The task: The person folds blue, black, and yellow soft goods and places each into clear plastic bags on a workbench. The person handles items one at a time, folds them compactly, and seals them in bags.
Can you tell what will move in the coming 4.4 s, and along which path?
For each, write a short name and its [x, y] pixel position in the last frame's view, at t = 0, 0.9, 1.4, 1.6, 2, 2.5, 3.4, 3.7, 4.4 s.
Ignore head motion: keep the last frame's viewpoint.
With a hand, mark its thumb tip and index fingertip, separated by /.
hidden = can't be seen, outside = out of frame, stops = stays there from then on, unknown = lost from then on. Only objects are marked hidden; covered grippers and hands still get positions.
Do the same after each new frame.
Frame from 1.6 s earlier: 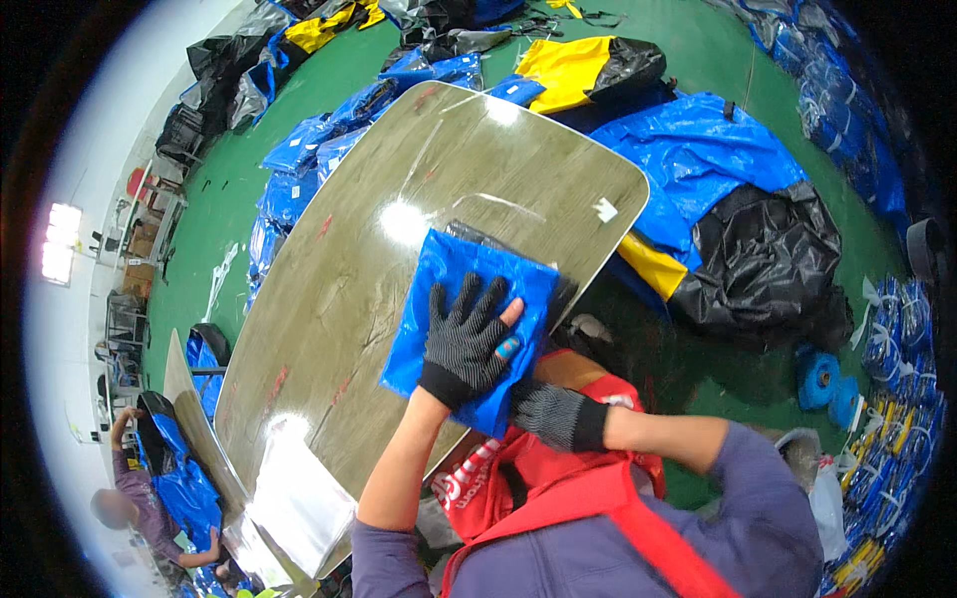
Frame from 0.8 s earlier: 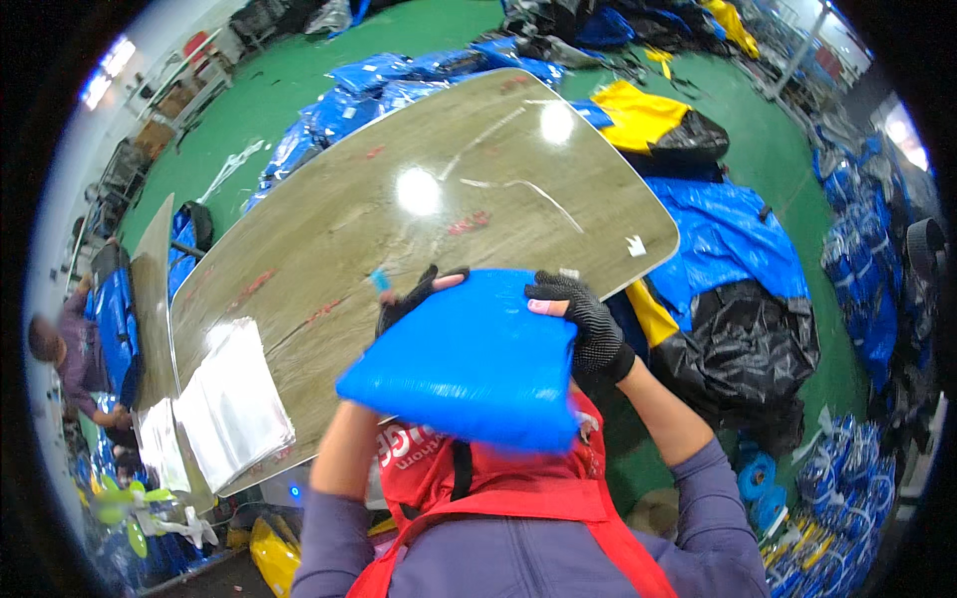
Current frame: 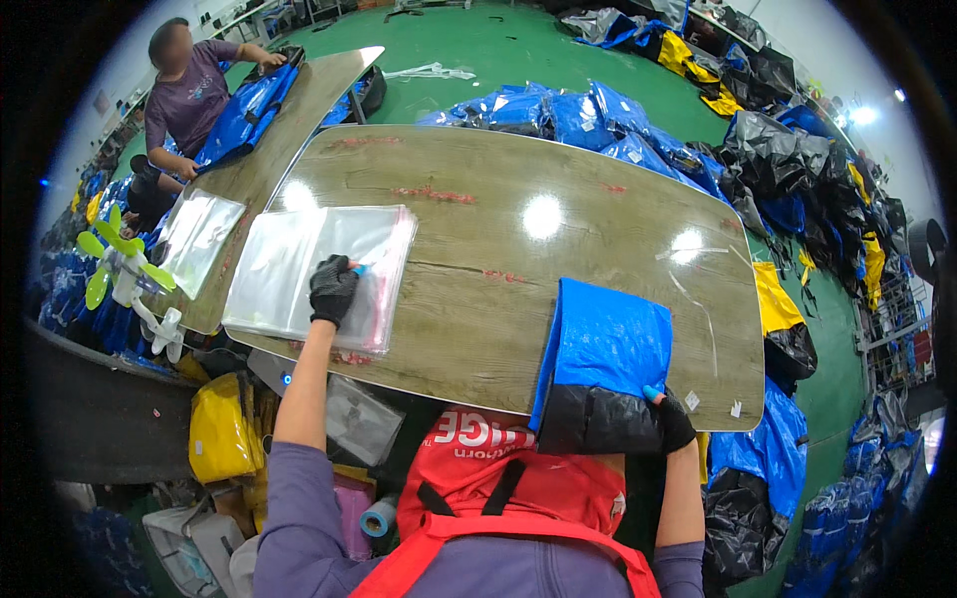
folded blue and black tarp bag: [606, 366] [494, 407] [495, 429] [498, 433] [485, 440] [513, 445] [552, 451] [547, 464] [538, 454]
clear plastic bag: [329, 278] [453, 295] [482, 295] [491, 305] [517, 337] [553, 366] [587, 370] [579, 409] [569, 403]
left hand: [363, 273]/[358, 272] [466, 348]/[460, 344] [471, 384]/[471, 365] [468, 389]/[468, 365] [439, 386]/[436, 366] [471, 455]/[470, 420] [501, 400]/[495, 369] [496, 500]/[487, 435] [502, 465]/[500, 427]
right hand: [645, 389]/[637, 373] [549, 400]/[540, 375] [544, 345]/[540, 348] [556, 369]/[554, 375] [556, 433]/[555, 418] [559, 483]/[562, 446] [597, 461]/[593, 442] [565, 521]/[581, 478] [586, 485]/[584, 451]

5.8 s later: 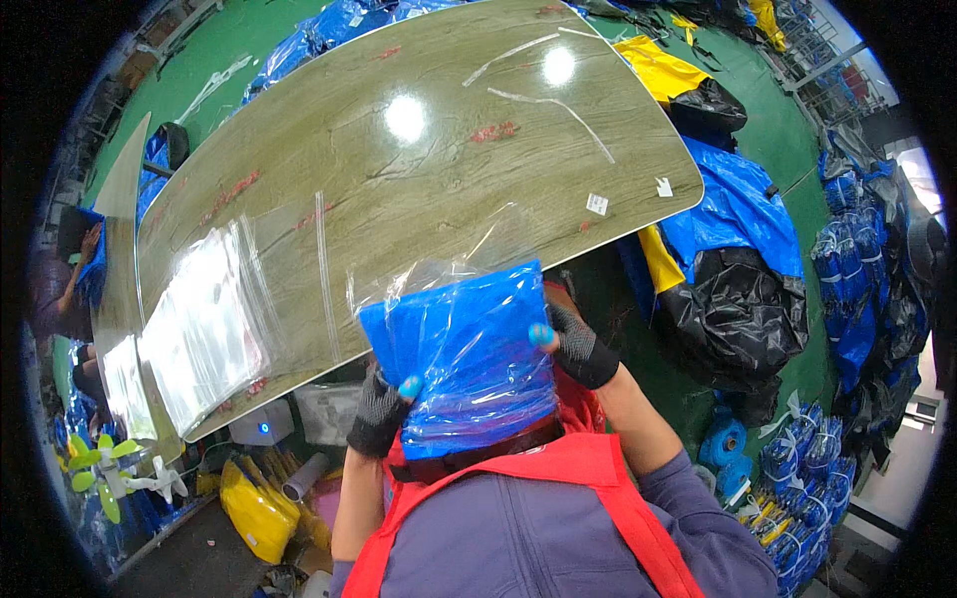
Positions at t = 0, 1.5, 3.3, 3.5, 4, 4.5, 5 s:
folded blue and black tarp bag: [467, 363] [455, 375] [449, 375] [454, 375] [413, 377] [431, 369] [496, 279]
clear plastic bag: [461, 336] [458, 399] [452, 398] [456, 393] [414, 384] [430, 362] [496, 259]
left hand: [407, 380]/[403, 347] [409, 336]/[375, 282] [413, 356]/[423, 319] [427, 357]/[429, 337] [341, 272]/[352, 242] [344, 260]/[354, 257] [297, 200]/[323, 163]
right hand: [518, 356]/[494, 323] [486, 324]/[492, 266] [499, 312]/[478, 244] [515, 315]/[483, 249] [437, 310]/[427, 251] [483, 237]/[486, 229] [418, 129]/[409, 121]

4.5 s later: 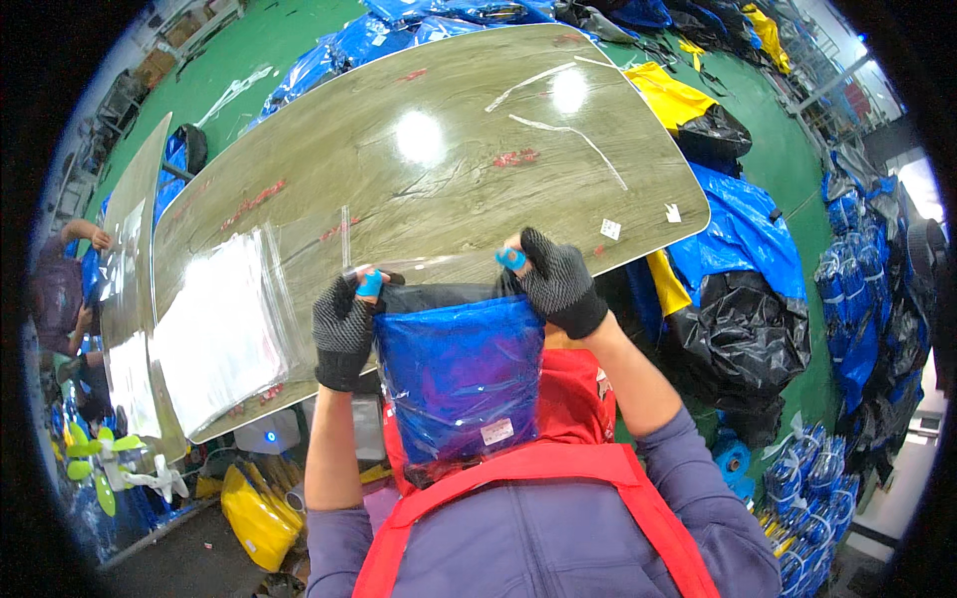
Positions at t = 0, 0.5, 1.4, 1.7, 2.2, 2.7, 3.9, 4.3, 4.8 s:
folded blue and black tarp bag: [459, 377] [518, 297] [467, 366] [452, 362] [436, 363] [436, 355] outside stops
clear plastic bag: [459, 371] [519, 277] [463, 350] [449, 342] [429, 341] [430, 332] outside stops
thin adhesive backing strip: hidden hidden hidden hidden [373, 243] [501, 200] hidden [426, 180] [426, 180]
left hand: [372, 272]/[381, 270] [341, 209]/[362, 177] [368, 270]/[378, 261] [328, 249]/[353, 235] [352, 256]/[370, 243] [315, 258]/[338, 257] [413, 156]/[422, 122] [528, 280]/[567, 251] [533, 285]/[544, 253]
right hand: [505, 257]/[508, 250] [449, 151]/[438, 143] [496, 230]/[495, 230] [502, 208]/[494, 204] [386, 244]/[373, 230] [534, 176]/[520, 172] [594, 203]/[575, 184] [568, 241]/[603, 181] [558, 250]/[590, 185]

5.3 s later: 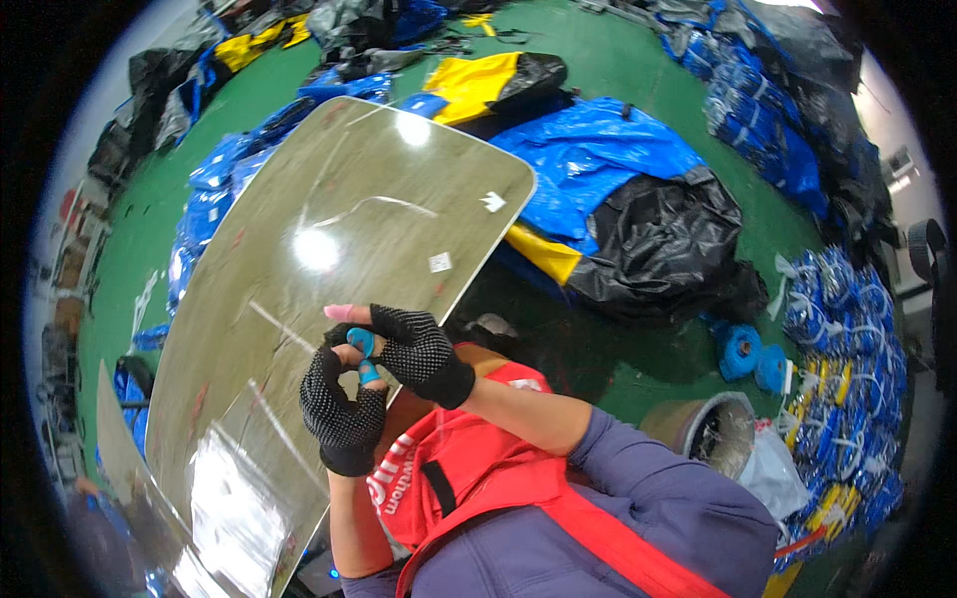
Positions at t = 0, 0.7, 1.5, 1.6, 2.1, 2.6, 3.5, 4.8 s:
blue and black tarp bag with handles: [628, 197] [632, 137] [349, 342] [345, 341] [345, 360] [313, 368] [332, 385] [353, 339]
left hand: [381, 366]/[361, 353] [389, 413]/[398, 408] [227, 483]/[239, 470] [236, 483]/[247, 471] [230, 503]/[238, 493] [250, 552]/[258, 544] [306, 577]/[285, 581] [308, 371]/[280, 341]
right hand: [362, 354]/[340, 323] [582, 142]/[579, 143] [488, 203]/[500, 191] [492, 196]/[497, 193] [465, 168]/[482, 150] [469, 148]/[472, 143] [491, 152]/[492, 138] [485, 163]/[485, 143]

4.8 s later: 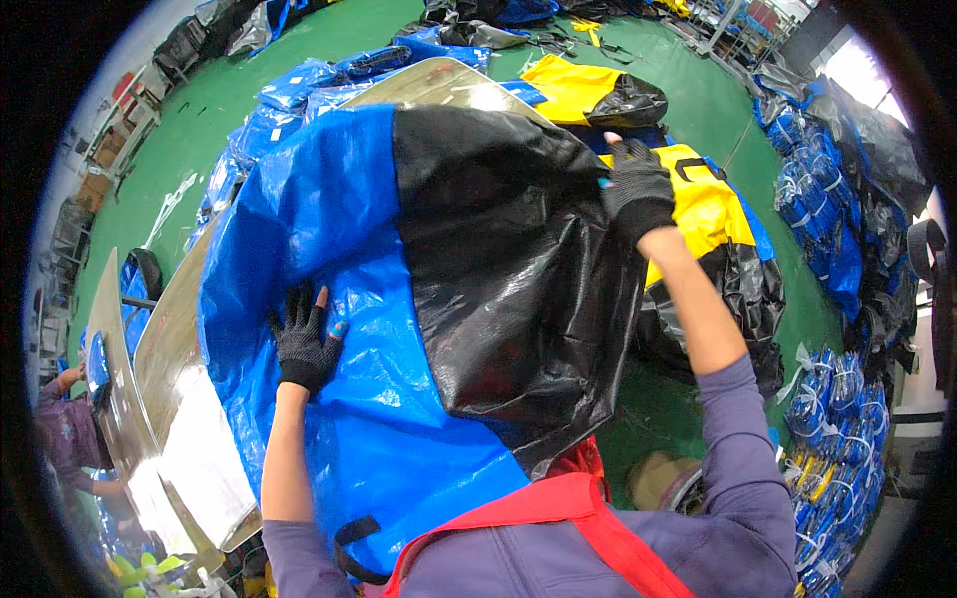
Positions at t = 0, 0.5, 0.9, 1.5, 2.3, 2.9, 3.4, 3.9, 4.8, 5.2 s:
blue and black tarp bag with handles: [411, 314] [413, 317] [401, 345] [376, 332] [360, 299] [390, 348] [383, 351] [390, 361] [413, 347] [380, 318]
left hand: [342, 328]/[320, 289] [401, 335]/[393, 293] [336, 393]/[302, 365] [257, 506]/[260, 495] [189, 327]/[157, 332] [278, 329]/[263, 312] [266, 383]/[234, 348] [319, 328]/[295, 279] [421, 321]/[399, 256] [449, 373]/[472, 329]
right hand: [595, 182]/[599, 161] [611, 269]/[629, 241] [541, 258]/[535, 217] [521, 226]/[504, 175] [474, 197]/[466, 177] [437, 263]/[417, 269] [461, 251]/[436, 187] [479, 245]/[462, 201] [586, 356]/[567, 350] [462, 257]/[463, 238]

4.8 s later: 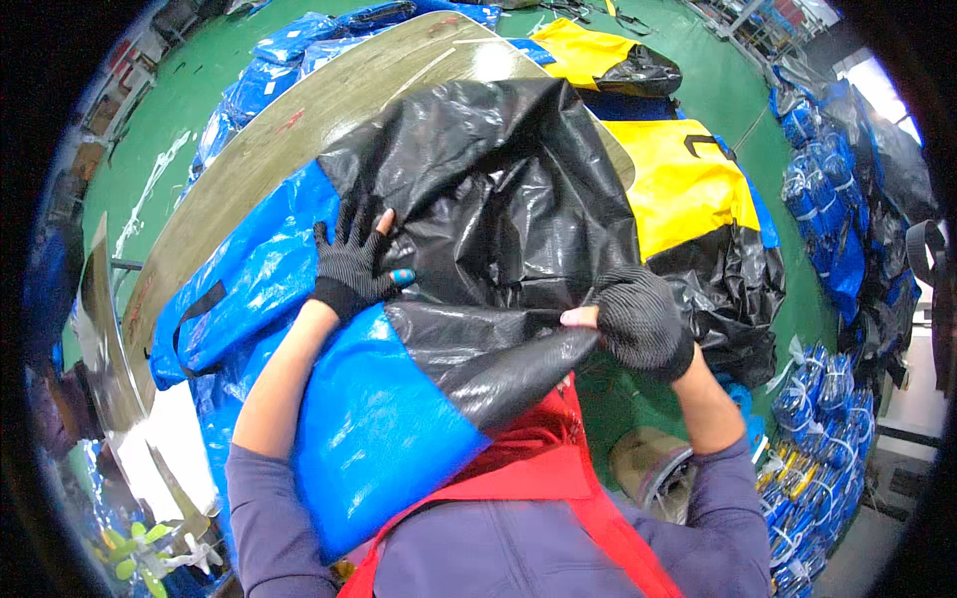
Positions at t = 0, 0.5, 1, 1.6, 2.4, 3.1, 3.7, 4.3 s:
blue and black tarp bag with handles: [396, 306] [364, 275] [350, 289] [364, 278] [393, 291] [399, 294] [404, 276] [350, 300]
left hand: [408, 279]/[388, 210] [434, 334]/[461, 289] [230, 483]/[226, 471] [285, 346]/[274, 326] [428, 366]/[447, 325] [251, 433]/[232, 429] [438, 296]/[392, 240] [499, 271]/[478, 218]
right hand: [579, 325]/[559, 318] [454, 213]/[457, 194] [470, 198]/[478, 188] [464, 209]/[479, 182] [413, 216]/[434, 196] [450, 187]/[478, 175] [518, 164]/[518, 141] [448, 254]/[438, 202]

